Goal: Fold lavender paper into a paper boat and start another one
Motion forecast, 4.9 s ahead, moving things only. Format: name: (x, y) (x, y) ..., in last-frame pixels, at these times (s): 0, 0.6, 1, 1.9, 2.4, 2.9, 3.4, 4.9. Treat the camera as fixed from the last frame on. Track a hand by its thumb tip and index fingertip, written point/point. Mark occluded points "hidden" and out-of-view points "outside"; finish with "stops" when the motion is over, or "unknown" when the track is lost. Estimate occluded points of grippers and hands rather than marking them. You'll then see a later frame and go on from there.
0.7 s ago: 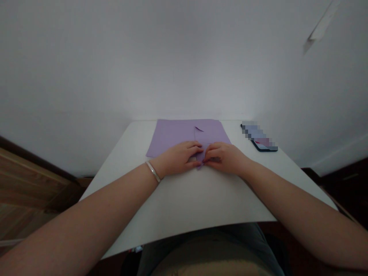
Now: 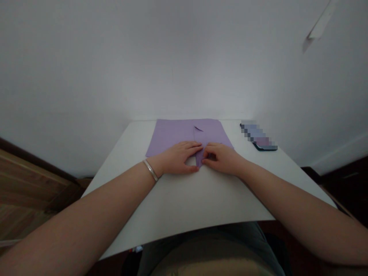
left hand: (197, 169)/(202, 149) (200, 166)/(203, 149) (199, 167)/(203, 148) (198, 167)/(203, 149) (198, 168)/(203, 148) (201, 162)/(204, 148) (200, 157)/(195, 141) (205, 149)/(204, 125)
right hand: (205, 160)/(205, 161) (207, 158)/(206, 157) (203, 161)/(207, 156) (205, 161)/(207, 155) (207, 157)/(211, 152) (211, 149)/(212, 144) (205, 151)/(207, 137) (202, 147)/(203, 122)

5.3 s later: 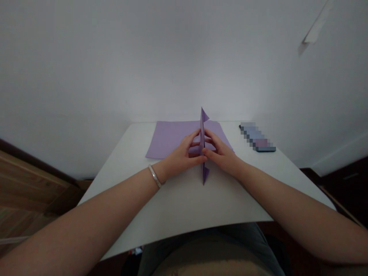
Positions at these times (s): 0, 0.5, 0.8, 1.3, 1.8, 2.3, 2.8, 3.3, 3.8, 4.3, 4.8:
folded lavender paper: (203, 144) (202, 144) (201, 144) (202, 145) (201, 147) (201, 149) (202, 152) (201, 154) stops
left hand: (206, 158)/(202, 129) (199, 154)/(204, 129) (195, 152)/(199, 126) (194, 150)/(204, 129) (193, 145)/(197, 136) (189, 147)/(197, 142) (184, 150)/(194, 140) (186, 152)/(199, 142) (188, 153)/(198, 142) (187, 148)/(194, 141) (185, 155)/(196, 146)
right hand: (201, 150)/(201, 127) (205, 149)/(202, 127) (207, 151)/(202, 127) (211, 150)/(205, 130) (212, 148)/(205, 138) (213, 149)/(211, 144) (217, 153)/(217, 151) (214, 152)/(203, 144) (212, 154)/(201, 143) (211, 146)/(201, 141) (216, 155)/(201, 149)

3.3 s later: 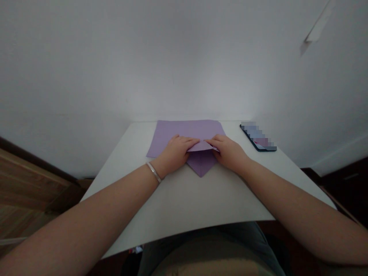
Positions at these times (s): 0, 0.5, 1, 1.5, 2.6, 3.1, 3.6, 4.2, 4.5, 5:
left hand: (186, 151)/(200, 141) (188, 152)/(198, 140) (187, 147)/(194, 140) (186, 154)/(196, 145) (194, 164)/(199, 145) (186, 151)/(195, 140) (184, 152)/(196, 143) (193, 159)/(197, 146) (200, 161)/(197, 143) (201, 161)/(198, 144)
right hand: (215, 151)/(204, 142) (212, 153)/(201, 142) (211, 144)/(202, 140) (217, 154)/(201, 147) (210, 164)/(199, 145) (215, 151)/(205, 143) (212, 157)/(208, 159) (208, 162)/(205, 161) (200, 168)/(198, 148) (201, 161)/(208, 149)

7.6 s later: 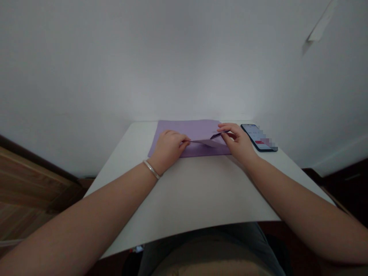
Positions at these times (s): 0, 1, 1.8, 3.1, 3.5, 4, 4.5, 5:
left hand: (189, 143)/(189, 143) (187, 142)/(187, 145) (196, 150)/(201, 145) (194, 147)/(197, 144) (191, 146)/(195, 144) (187, 142)/(188, 139) (185, 140)/(188, 138) (191, 145)/(196, 143)
right hand: (222, 133)/(219, 131) (215, 140)/(221, 142) (204, 153)/(204, 156) (211, 144)/(210, 147) (216, 142)/(216, 145) (218, 145)/(215, 144) (220, 143)/(216, 140) (215, 145)/(213, 145)

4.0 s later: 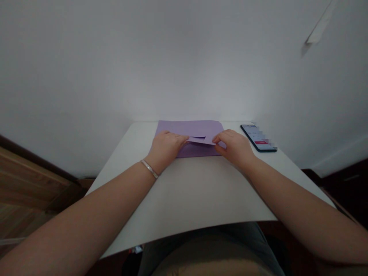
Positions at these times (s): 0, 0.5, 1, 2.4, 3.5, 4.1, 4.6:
folded lavender paper: (201, 141) (201, 141) (202, 142) (202, 148) (203, 147) (201, 150) (202, 154)
left hand: (187, 142)/(188, 139) (184, 140)/(187, 139) (190, 145)/(195, 143) (187, 150)/(196, 145) (188, 150)/(197, 146) (191, 155)/(199, 151) (198, 167)/(199, 155)
right hand: (217, 145)/(214, 144) (219, 143)/(215, 141) (214, 145)/(212, 145) (213, 153)/(209, 151) (216, 150)/(216, 148) (208, 163)/(204, 157) (210, 159)/(204, 158)

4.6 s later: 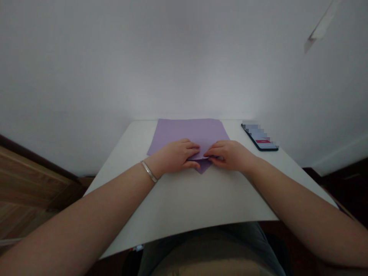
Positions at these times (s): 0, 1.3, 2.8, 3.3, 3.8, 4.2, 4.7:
left hand: (199, 166)/(200, 154) (193, 154)/(188, 157) (185, 158)/(178, 161) (188, 158)/(179, 161) (180, 160)/(177, 160) (190, 156)/(182, 160) (186, 158)/(177, 161)
right hand: (211, 159)/(205, 158) (213, 153)/(211, 151) (204, 150)/(207, 150) stops

